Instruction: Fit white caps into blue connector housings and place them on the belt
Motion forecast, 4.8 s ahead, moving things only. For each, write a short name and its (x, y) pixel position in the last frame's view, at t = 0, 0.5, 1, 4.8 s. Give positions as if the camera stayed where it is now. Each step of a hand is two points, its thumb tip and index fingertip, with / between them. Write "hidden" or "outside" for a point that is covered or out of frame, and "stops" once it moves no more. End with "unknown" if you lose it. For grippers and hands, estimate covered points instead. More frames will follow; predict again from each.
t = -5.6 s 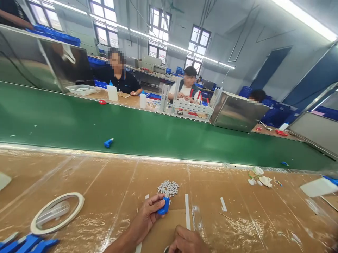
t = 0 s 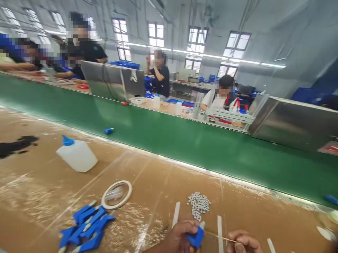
blue connector housing: (197, 237) (202, 240) (195, 214) hidden
left hand: (199, 228)/(198, 231) (197, 229)/(196, 229) (185, 211)/(185, 209) unknown

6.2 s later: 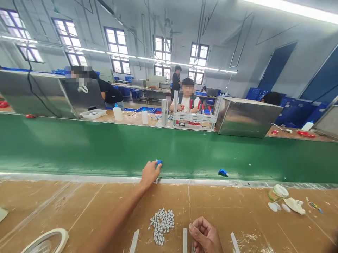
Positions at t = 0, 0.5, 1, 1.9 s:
blue connector housing: (223, 173) (223, 173) (223, 173) (209, 174)
left hand: (162, 160)/(163, 160) (162, 207)/(166, 209) (172, 200)/(171, 207) (211, 175)/(210, 171)
right hand: (191, 223)/(193, 232) (177, 228)/(173, 229) (175, 226)/(171, 223) (175, 234)/(171, 225)

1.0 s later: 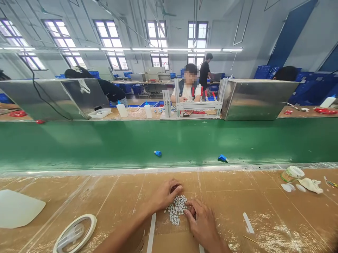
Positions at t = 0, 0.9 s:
left hand: (182, 187)/(183, 193) (219, 163)/(218, 158)
right hand: (188, 211)/(184, 208) (189, 217)/(184, 209)

